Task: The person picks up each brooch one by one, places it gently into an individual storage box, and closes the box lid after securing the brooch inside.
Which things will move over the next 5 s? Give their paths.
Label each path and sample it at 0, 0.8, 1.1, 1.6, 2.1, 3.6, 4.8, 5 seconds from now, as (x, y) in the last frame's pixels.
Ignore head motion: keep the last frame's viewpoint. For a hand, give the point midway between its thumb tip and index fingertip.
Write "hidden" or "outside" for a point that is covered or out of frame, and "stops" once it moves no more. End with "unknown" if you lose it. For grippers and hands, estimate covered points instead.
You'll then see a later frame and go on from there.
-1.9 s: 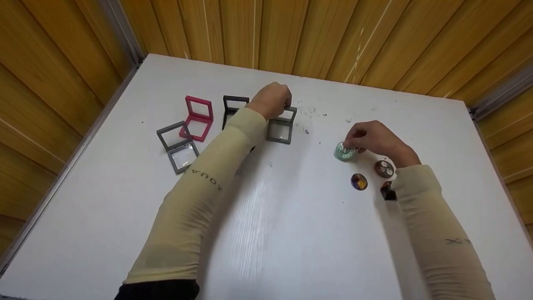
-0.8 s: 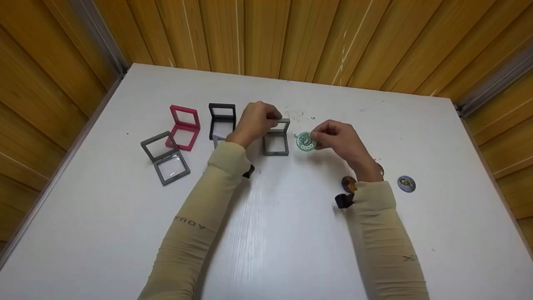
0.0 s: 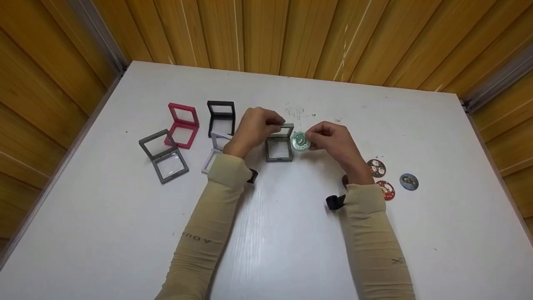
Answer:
olive green display box: (279, 143) (281, 146) (286, 147) (292, 148) stops
mint green round brooch: (301, 141) (294, 142) (292, 144) (292, 145) (291, 146) (292, 150) stops
right hand: (311, 137) (306, 140) (304, 141) (303, 141) (303, 143) (303, 147) stops

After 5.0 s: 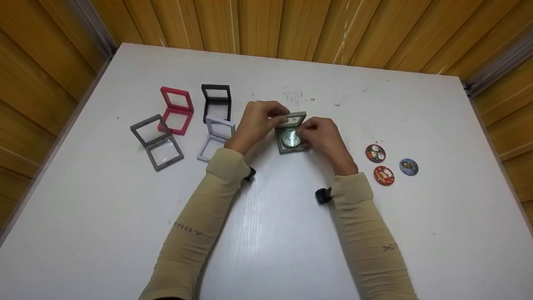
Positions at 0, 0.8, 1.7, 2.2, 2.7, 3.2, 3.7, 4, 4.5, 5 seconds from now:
left hand: (293, 118) (292, 118) (293, 118) (292, 118) (293, 118) (293, 118) (293, 118) (293, 119) (293, 128) (292, 133)

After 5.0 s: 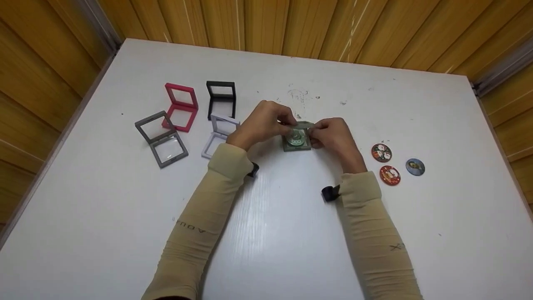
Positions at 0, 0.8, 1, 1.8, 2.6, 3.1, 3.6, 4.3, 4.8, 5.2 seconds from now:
left hand: (298, 131) (297, 137) (298, 138) (283, 128) (288, 126) stops

